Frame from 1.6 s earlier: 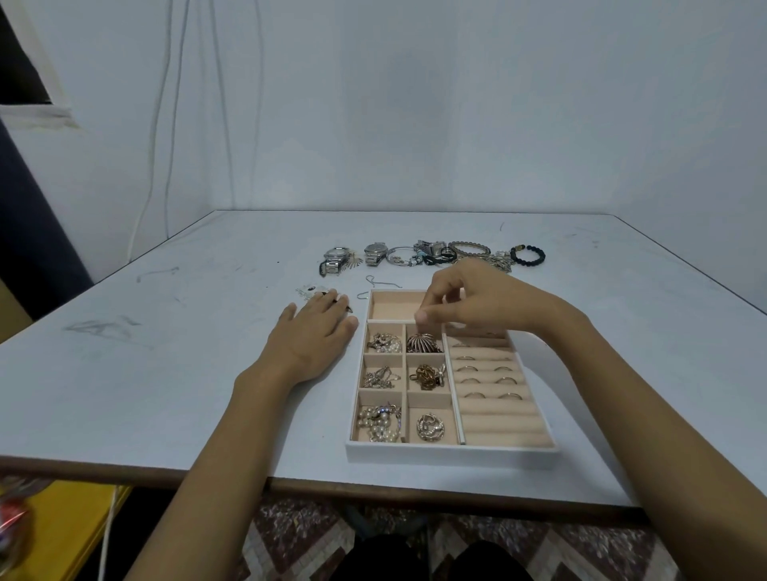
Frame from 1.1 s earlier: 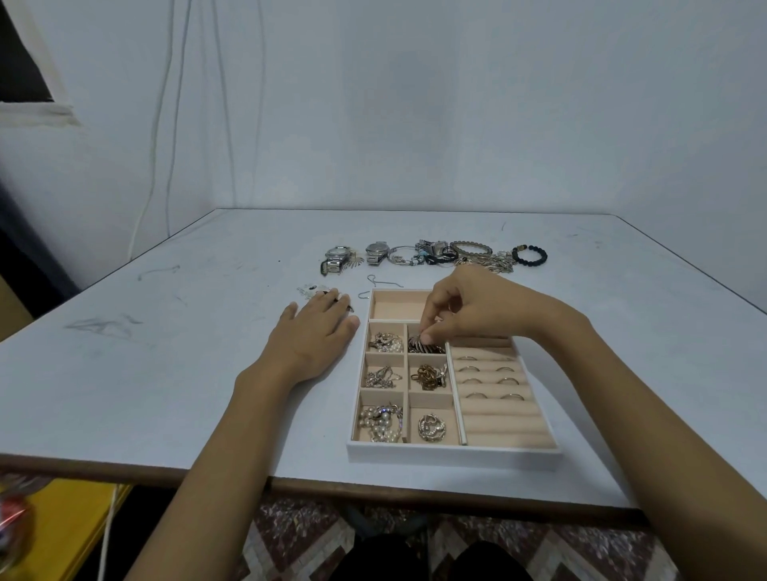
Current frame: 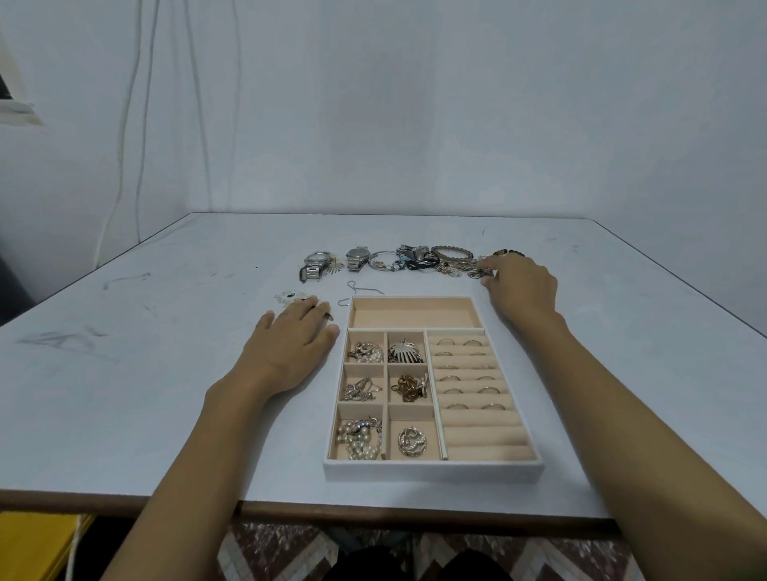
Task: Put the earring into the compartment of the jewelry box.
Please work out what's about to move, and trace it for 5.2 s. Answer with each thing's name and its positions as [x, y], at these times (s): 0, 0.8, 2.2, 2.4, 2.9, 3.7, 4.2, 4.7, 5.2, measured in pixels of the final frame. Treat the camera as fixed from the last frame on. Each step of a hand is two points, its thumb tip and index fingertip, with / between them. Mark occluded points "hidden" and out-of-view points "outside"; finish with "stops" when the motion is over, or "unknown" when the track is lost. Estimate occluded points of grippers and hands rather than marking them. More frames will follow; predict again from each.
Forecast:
thin metal ring: hidden [481, 279] hidden [486, 282] [487, 281] [471, 344] [494, 417] [499, 423] [502, 422]
thin metal ring: hidden hidden hidden hidden [436, 244] [413, 319] [423, 328] [427, 338] [450, 365]
small silver cluster earring: hidden hidden hidden [444, 276] [431, 284] stops
left hand: [330, 321]/[328, 298] [416, 256]/[431, 256] [449, 261]/[439, 263] [442, 252]/[437, 253] [434, 245]/[444, 248] [409, 313]/[413, 313] [415, 325]/[420, 321] [423, 332]/[424, 328] [450, 362]/[449, 356]
right hand: [491, 273]/[480, 260] [505, 266]/[503, 265] [501, 278]/[492, 266] [504, 273]/[495, 267] [499, 275]/[487, 271] [476, 339]/[470, 333] [496, 412]/[490, 413] [504, 421]/[491, 426] [516, 389]/[492, 399]

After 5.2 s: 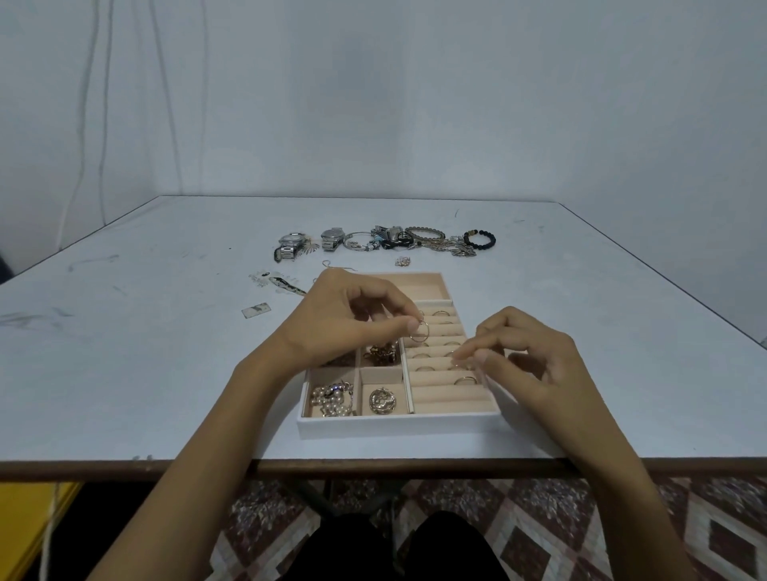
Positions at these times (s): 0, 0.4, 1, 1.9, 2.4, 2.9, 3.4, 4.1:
thin metal ring: [418, 332] [433, 364] [434, 381] [431, 382] stops
small silver cluster earring: [403, 261] [403, 261] [403, 261] [403, 261] [403, 261] [403, 261] [402, 259] [383, 223]
left hand: [417, 326]/[416, 322] [433, 358]/[432, 347] [434, 376]/[436, 365] [429, 380]/[437, 371] [397, 305]/[408, 303] [359, 240]/[368, 238] [346, 260]/[361, 254] [387, 236]/[386, 222]
right hand: [476, 349]/[455, 358] [499, 345]/[483, 317] [481, 343]/[482, 316] [478, 344]/[483, 315] [483, 340]/[474, 328] [453, 255]/[442, 252] [413, 266]/[407, 259] [382, 228]/[382, 223]

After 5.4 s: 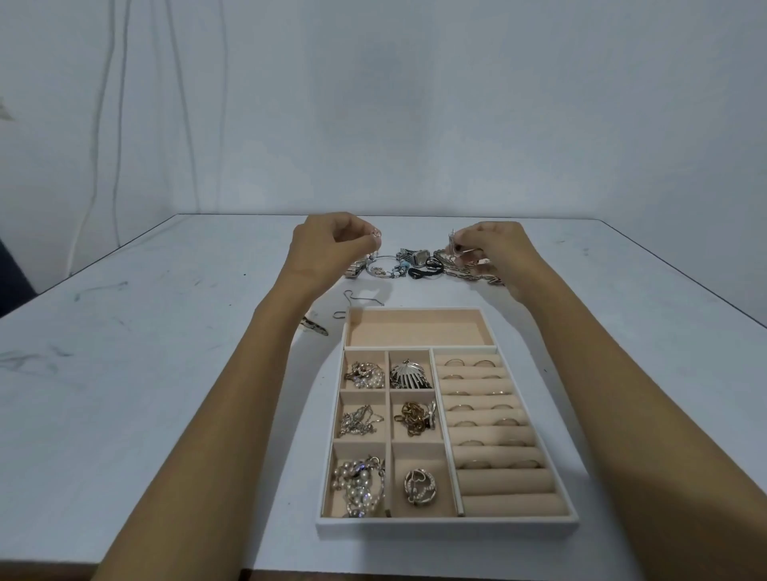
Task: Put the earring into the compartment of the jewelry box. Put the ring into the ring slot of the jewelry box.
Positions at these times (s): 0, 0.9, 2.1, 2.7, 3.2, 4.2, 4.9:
small silver cluster earring: [375, 243] [357, 330] hidden hidden hidden hidden hidden
earring with black bead: [455, 247] [430, 294] [417, 347] [419, 418] [419, 422] stops
left hand: [376, 238]/[378, 240] [357, 303]/[368, 297] [323, 343]/[323, 315] [324, 342]/[322, 314] [324, 343]/[322, 314] [371, 249]/[379, 249] [368, 236]/[374, 238]
right hand: [455, 239]/[453, 244] [434, 274]/[426, 280] [414, 342]/[409, 351] [411, 425]/[412, 413] [415, 424]/[400, 399] [454, 290]/[444, 283] [456, 287]/[446, 281]

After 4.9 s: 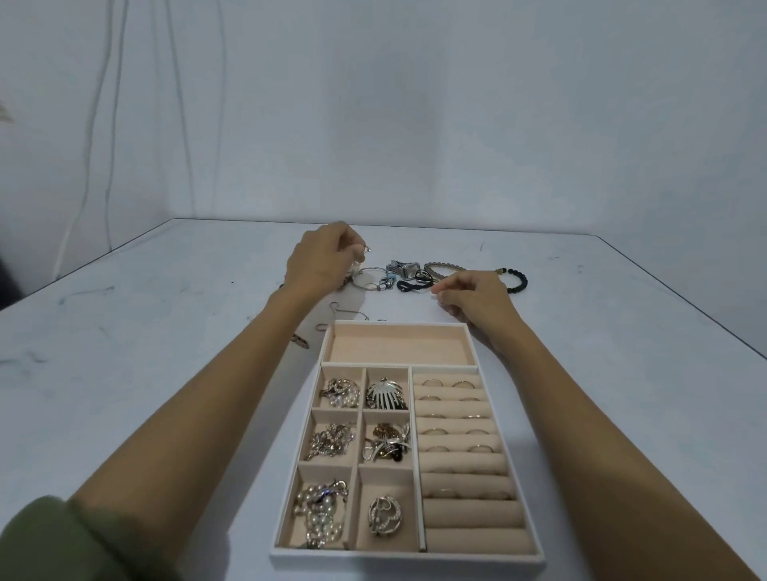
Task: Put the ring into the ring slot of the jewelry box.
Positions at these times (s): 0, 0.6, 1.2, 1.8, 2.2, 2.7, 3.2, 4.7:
small silver drop earring: [363, 250] [293, 296] [304, 301] [304, 301] [305, 304] [306, 304] [311, 305] [397, 508]
thin metal ring: hidden hidden hidden hidden hidden [377, 287] [386, 283] [462, 386]
left hand: [356, 248]/[361, 250] [305, 296]/[307, 301] [308, 301]/[314, 306] [308, 302]/[312, 306] [307, 300]/[311, 306] [307, 300]/[310, 305] [310, 293]/[314, 296] [395, 512]/[398, 490]
right hand: [444, 302]/[433, 295] [381, 278]/[374, 273] [382, 263]/[368, 259] [380, 273]/[370, 271] [374, 286]/[364, 279] [381, 282]/[369, 279] [385, 288]/[388, 285] [464, 403]/[465, 397]

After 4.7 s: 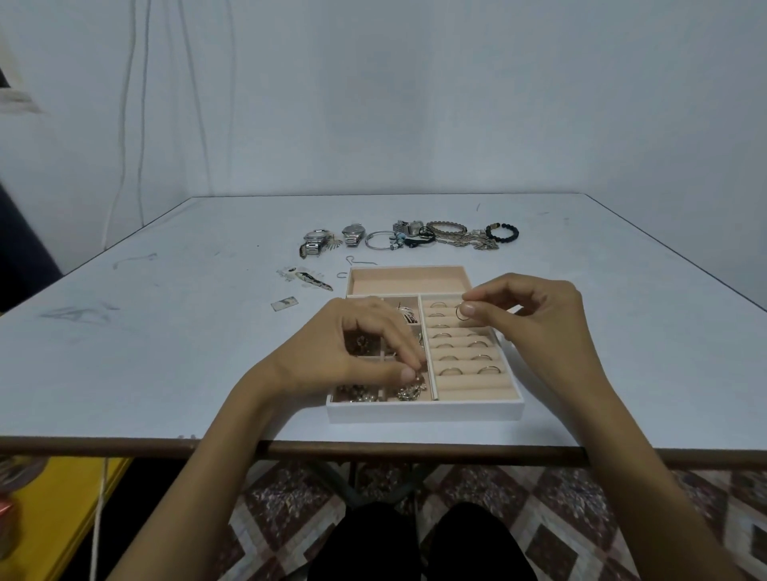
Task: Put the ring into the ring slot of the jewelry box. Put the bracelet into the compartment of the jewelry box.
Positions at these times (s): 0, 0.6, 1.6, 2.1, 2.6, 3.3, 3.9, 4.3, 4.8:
thin metal ring: [463, 313] [465, 346] [489, 385] stops
left hand: [415, 380]/[417, 365] [328, 308]/[326, 288] [328, 307]/[326, 285] [327, 308]/[325, 285] [328, 308]/[326, 286] [327, 307]/[325, 285] [320, 280]/[326, 283] [388, 232]/[393, 228] [407, 231]/[407, 228]
right hand: [463, 307]/[464, 302] [463, 343]/[467, 335] [492, 384]/[489, 384] [492, 379]/[481, 378] [486, 371]/[488, 372] [478, 370]/[485, 370] [488, 246]/[485, 247] [465, 230]/[460, 223] [459, 229]/[461, 228]

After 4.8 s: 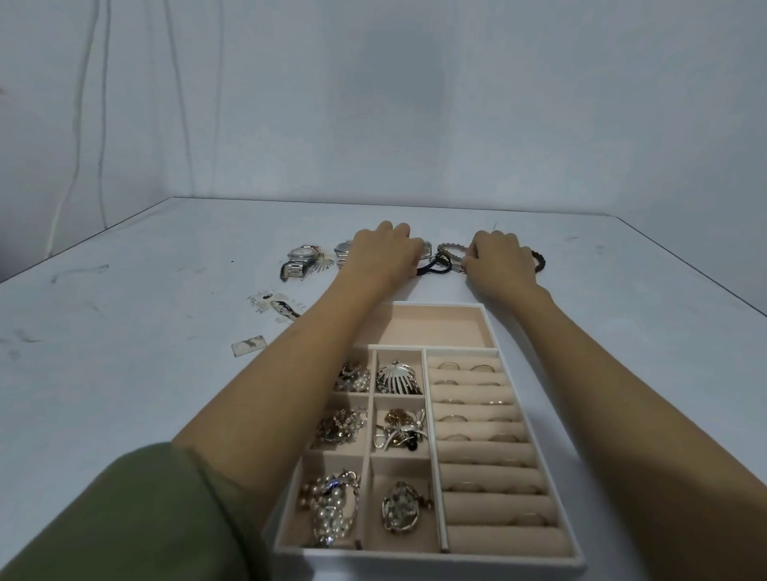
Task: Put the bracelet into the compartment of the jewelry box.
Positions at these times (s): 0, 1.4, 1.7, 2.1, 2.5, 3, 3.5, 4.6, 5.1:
black cord bracelet: [433, 265] [355, 352] [334, 387] [325, 427] [338, 433] [340, 437] [339, 448] [332, 445] [339, 430]
gray-brown beaded bracelet: [457, 253] [438, 240] [426, 267] [397, 288] [394, 298] [383, 309] [376, 314] [348, 500] [370, 517]
left hand: [412, 254]/[412, 250] [323, 312]/[350, 312] [315, 332]/[327, 356] [328, 366]/[315, 389] [349, 415]/[358, 386] [340, 403]/[360, 394] [344, 408]/[342, 409] [369, 423]/[371, 404] [347, 405]/[354, 395]
right hand: [474, 254]/[476, 252] [460, 214]/[462, 200] [450, 235]/[453, 222] [434, 240]/[434, 227] [424, 251]/[425, 236] [414, 260]/[416, 242] [408, 267]/[410, 251] [397, 344]/[390, 327] [399, 378]/[390, 363]

